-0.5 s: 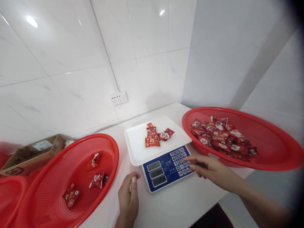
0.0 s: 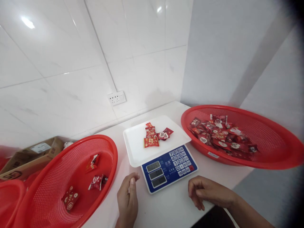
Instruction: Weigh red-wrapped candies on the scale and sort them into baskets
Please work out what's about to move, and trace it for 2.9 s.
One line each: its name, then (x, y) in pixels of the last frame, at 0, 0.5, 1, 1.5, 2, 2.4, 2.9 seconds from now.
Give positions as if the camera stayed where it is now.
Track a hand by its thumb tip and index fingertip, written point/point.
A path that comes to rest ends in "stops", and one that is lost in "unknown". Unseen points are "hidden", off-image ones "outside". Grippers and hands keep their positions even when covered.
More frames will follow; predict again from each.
right hand: (196, 193)/(191, 197) (196, 191)/(191, 196) (196, 190)/(191, 195) (196, 191)/(191, 196) (196, 191)/(191, 196) (190, 178)/(180, 176) (166, 139)/(159, 136)

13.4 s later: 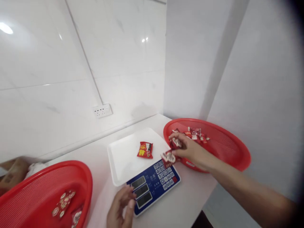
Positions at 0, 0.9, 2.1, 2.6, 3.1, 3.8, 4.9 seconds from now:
small red candy packet: hidden (144, 189) (137, 162) stops
dark red candy packet with white label: (176, 142) (133, 205) (179, 214) (177, 214) (177, 215) (176, 212) (140, 151)
dark red candy packet with white label: (168, 158) (128, 192) (159, 226) outside (161, 226) (152, 213) (159, 220)
right hand: (171, 155)/(169, 141) (146, 182)/(140, 178) (180, 209)/(174, 211) (179, 212)/(176, 221) (180, 213)/(176, 221) (179, 210)/(175, 219) (165, 222)/outside

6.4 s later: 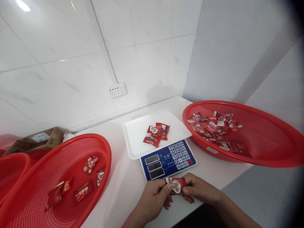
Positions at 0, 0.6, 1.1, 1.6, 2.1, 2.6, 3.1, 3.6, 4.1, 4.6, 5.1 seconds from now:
dark red candy packet with white label: (176, 185) (175, 185) (174, 187) (173, 188) (174, 189) (175, 189) (173, 187) (172, 185) (182, 162) (182, 140) (181, 134)
left hand: (173, 182)/(172, 197) (173, 183)/(170, 195) (175, 185)/(172, 198) (175, 186)/(173, 199) (176, 186)/(173, 200) (175, 187)/(172, 201) (175, 187)/(172, 197) (168, 181)/(169, 194) (176, 192)/(170, 201) (179, 194)/(174, 203) (178, 196)/(177, 202)
right hand: (183, 191)/(185, 199) (178, 192)/(183, 198) (178, 193)/(182, 200) (179, 190)/(179, 197) (178, 189)/(179, 197) (177, 188)/(179, 195) (176, 186)/(180, 189) (174, 186)/(182, 194) (187, 162)/(192, 172) (189, 145)/(191, 153) (186, 139)/(184, 146)

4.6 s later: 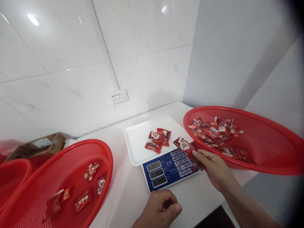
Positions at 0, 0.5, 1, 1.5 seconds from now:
dark red candy packet with white label: (184, 146) (182, 139) (174, 142) (174, 142)
left hand: (182, 203)/(178, 213) (182, 205)/(181, 212) (185, 209)/(184, 213) (183, 209)/(182, 211)
right hand: (191, 151)/(194, 160) (187, 144)/(186, 152) (186, 172)/(185, 176) (179, 188)/(183, 198)

